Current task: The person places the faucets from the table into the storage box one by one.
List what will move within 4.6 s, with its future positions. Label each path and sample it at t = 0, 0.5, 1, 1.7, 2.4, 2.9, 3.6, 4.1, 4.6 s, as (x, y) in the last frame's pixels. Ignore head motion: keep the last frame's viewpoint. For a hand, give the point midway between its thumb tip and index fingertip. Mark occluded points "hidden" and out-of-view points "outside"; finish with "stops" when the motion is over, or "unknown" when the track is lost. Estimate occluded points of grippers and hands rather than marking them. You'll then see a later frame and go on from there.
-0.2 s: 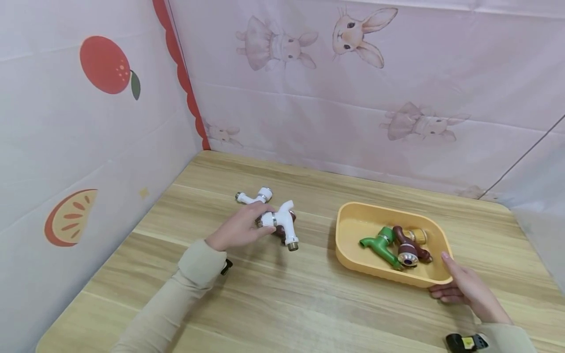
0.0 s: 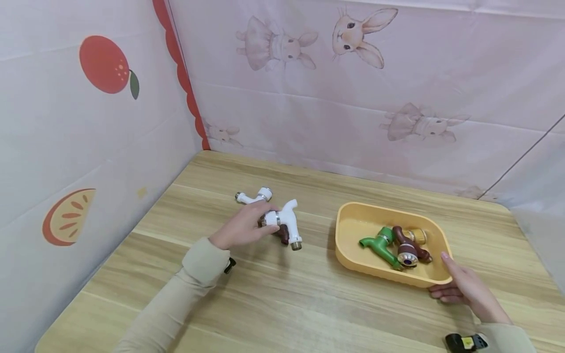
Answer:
white faucet: (285, 218) (298, 213) (312, 207) (344, 207) (377, 205) (386, 215) (378, 230) (375, 233) (372, 234)
left hand: (275, 220) (286, 216) (301, 208) (333, 207) (364, 206) (372, 212) (364, 222) (362, 224) (359, 220)

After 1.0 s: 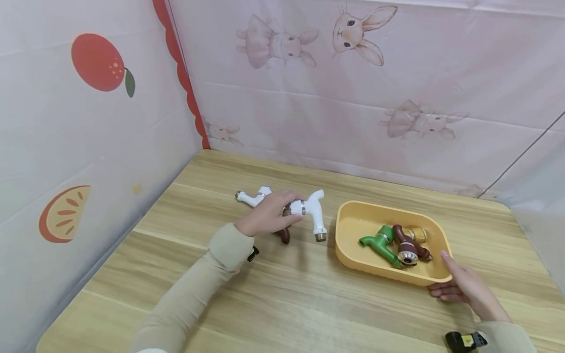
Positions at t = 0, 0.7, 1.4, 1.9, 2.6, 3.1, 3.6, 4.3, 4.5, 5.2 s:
white faucet: (312, 207) (344, 208) (377, 205) (386, 215) (378, 230) (375, 232) (372, 234) stops
left hand: (300, 208) (333, 207) (364, 206) (372, 212) (363, 222) (362, 223) (359, 220) (357, 203) (349, 198) (322, 191)

